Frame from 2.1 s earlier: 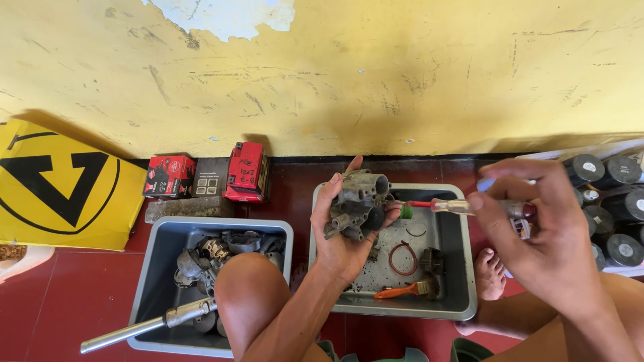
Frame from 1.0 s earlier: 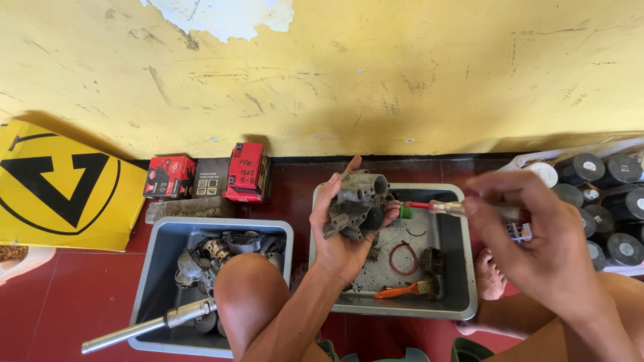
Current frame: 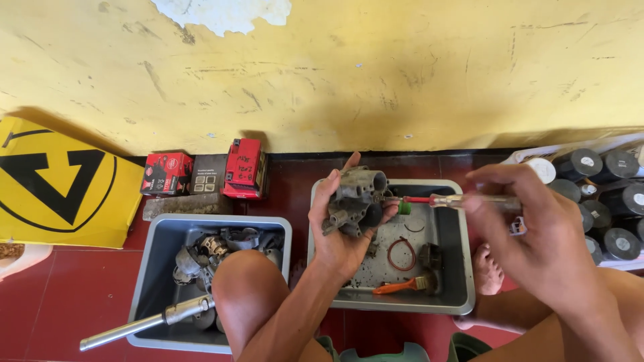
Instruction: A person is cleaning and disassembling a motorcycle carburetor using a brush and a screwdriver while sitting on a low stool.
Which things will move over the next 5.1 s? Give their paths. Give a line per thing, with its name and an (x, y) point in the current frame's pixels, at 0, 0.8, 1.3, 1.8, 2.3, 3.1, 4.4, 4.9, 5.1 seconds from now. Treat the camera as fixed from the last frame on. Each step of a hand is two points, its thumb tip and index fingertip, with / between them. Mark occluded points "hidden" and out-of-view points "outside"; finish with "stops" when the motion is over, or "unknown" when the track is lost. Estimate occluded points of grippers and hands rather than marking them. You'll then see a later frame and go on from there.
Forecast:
grey metal carburetor body: (356, 200) (357, 200) (356, 200) (359, 201) (359, 199) (365, 201) (330, 190) (337, 189) (339, 188)
clear-handled screwdriver with red shaft: (454, 201) (456, 203) (457, 206) (461, 206) (445, 204) (415, 213) hidden (406, 262) (432, 237)
left hand: (336, 176)/(360, 155) (335, 175)/(363, 155) (335, 173)/(363, 156) (340, 175)/(364, 156) (340, 173)/(363, 156) (347, 176)/(370, 156) (299, 171)/(332, 149) (310, 167)/(337, 149) (312, 167)/(339, 149)
right hand: (470, 205)/(477, 184) (469, 199)/(471, 191) (451, 213)/(465, 184) (449, 214)/(453, 195) (435, 208)/(446, 191) (400, 213)/(409, 202) (389, 249)/(388, 254) (392, 262)/(400, 264) (420, 238)/(421, 241)

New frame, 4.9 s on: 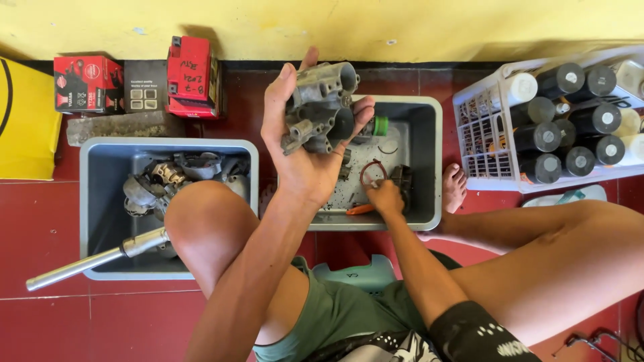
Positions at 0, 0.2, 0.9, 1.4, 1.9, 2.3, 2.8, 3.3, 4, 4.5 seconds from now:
grey metal carburetor body: (320, 107) (323, 105) (332, 116) (331, 122) (323, 121) (322, 123) (339, 125) (348, 129) (353, 127) (351, 116)
clear-handled screwdriver with red shaft: (378, 185) (409, 160) (454, 76) (452, 148) (429, 153) (427, 153) (414, 168) (423, 169) (412, 175) (419, 165)
left hand: (286, 74)/(319, 51) (288, 73)/(322, 51) (303, 76)/(341, 56) (296, 97)/(342, 41) (294, 105)/(318, 26) (300, 113)/(314, 28) (347, 124)/(333, 36) (351, 103)/(359, 62) (369, 129)/(356, 46) (356, 115)/(346, 32)
right hand: (365, 186)/(372, 187) (396, 161)/(396, 165) (446, 81)/(455, 84) (447, 153)/(433, 146) (439, 152)/(420, 164) (438, 149)/(425, 173) (414, 185)/(407, 158) (429, 166)/(405, 148) (408, 182)/(378, 176) (420, 166)/(391, 182)

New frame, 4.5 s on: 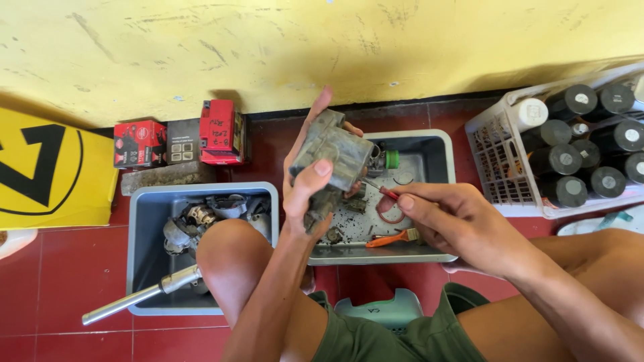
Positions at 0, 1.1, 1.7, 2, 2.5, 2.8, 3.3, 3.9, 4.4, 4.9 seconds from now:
left hand: (330, 163)/(328, 93) (316, 180)/(318, 92) (315, 175)/(318, 94) (314, 175)/(320, 93) (317, 175)/(324, 94) (315, 172)/(321, 95) stops
right hand: (403, 201)/(381, 217) (405, 211)/(378, 215) (399, 218)/(380, 203) (403, 214)/(378, 209) (404, 212)/(379, 207) (404, 211)/(379, 209) (407, 206)/(382, 217) stops

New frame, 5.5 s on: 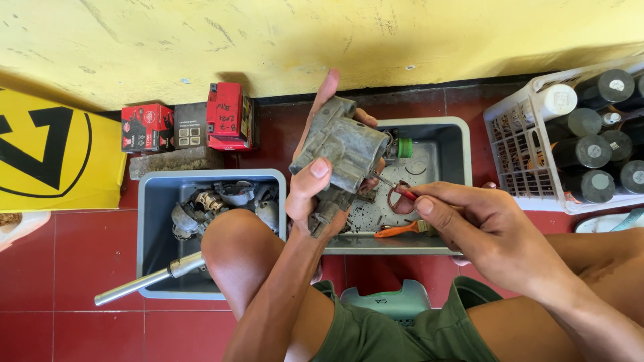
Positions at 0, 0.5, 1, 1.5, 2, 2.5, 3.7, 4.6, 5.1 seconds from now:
grey metal carburetor body: (338, 154) (338, 154) (334, 149) (336, 146) (325, 145) (327, 142) (327, 144) (330, 152) (335, 153)
clear-handled screwdriver with red shaft: (418, 198) (420, 197) (405, 188) (394, 181) (383, 176) (376, 165) (380, 164) (487, 145) (432, 184)
left hand: (326, 163)/(334, 75) (326, 162)/(332, 75) (313, 148)/(315, 73) (314, 142)/(310, 71) (300, 139)/(305, 72) (308, 133)/(305, 72) (321, 124)/(325, 77) (274, 124)/(332, 81) (297, 139)/(320, 80)
right hand: (422, 203)/(392, 213) (425, 203)/(398, 214) (413, 197)/(386, 199) (396, 192)/(376, 193) (382, 185)/(373, 190) (376, 175)/(382, 195) (380, 171)/(373, 187) (504, 150)/(504, 144) (444, 205)/(429, 176)

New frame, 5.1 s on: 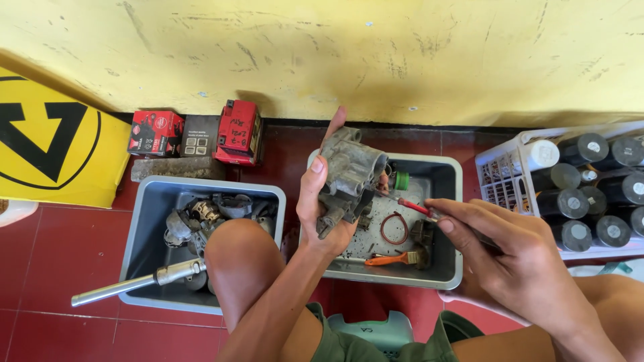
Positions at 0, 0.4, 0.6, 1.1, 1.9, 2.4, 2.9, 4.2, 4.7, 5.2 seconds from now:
clear-handled screwdriver with red shaft: (435, 213) (432, 210) (430, 209) (437, 205) (445, 185) (446, 187) (448, 188) (451, 180) stops
left hand: (321, 159)/(343, 111) (319, 160)/(343, 109) (320, 159)/(340, 107) (327, 160)/(343, 110) (319, 148)/(342, 115) (316, 147)/(340, 114) (324, 146)/(349, 118) (320, 144)/(352, 120) stops
right hand: (445, 233)/(433, 205) (445, 221)/(426, 202) (437, 222)/(426, 200) (417, 232)/(425, 204) (502, 173)/(485, 164) (486, 181)/(492, 170) (482, 184)/(472, 170) (484, 188)/(485, 168) (495, 177)/(478, 171) (486, 178)/(477, 169)

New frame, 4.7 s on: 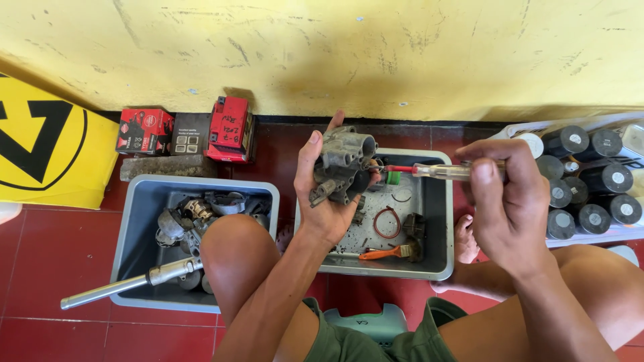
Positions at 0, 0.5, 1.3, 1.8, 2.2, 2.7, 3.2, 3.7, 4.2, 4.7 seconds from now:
left hand: (315, 135)/(345, 113) (319, 137)/(347, 114) (316, 135)/(346, 114) (315, 136)/(345, 114) (319, 137)/(347, 113) (318, 137)/(344, 113) (315, 136)/(341, 113) (326, 143)/(344, 113) (321, 138)/(343, 114) (321, 137)/(345, 113)
right hand: (484, 163)/(467, 159) (475, 165)/(466, 157) (463, 175)/(447, 161) (453, 182)/(453, 163) (460, 182)/(445, 169) (457, 178)/(472, 141) (460, 176)/(465, 148) (452, 171)/(454, 167) (457, 161)/(456, 172) (452, 164)/(452, 169)

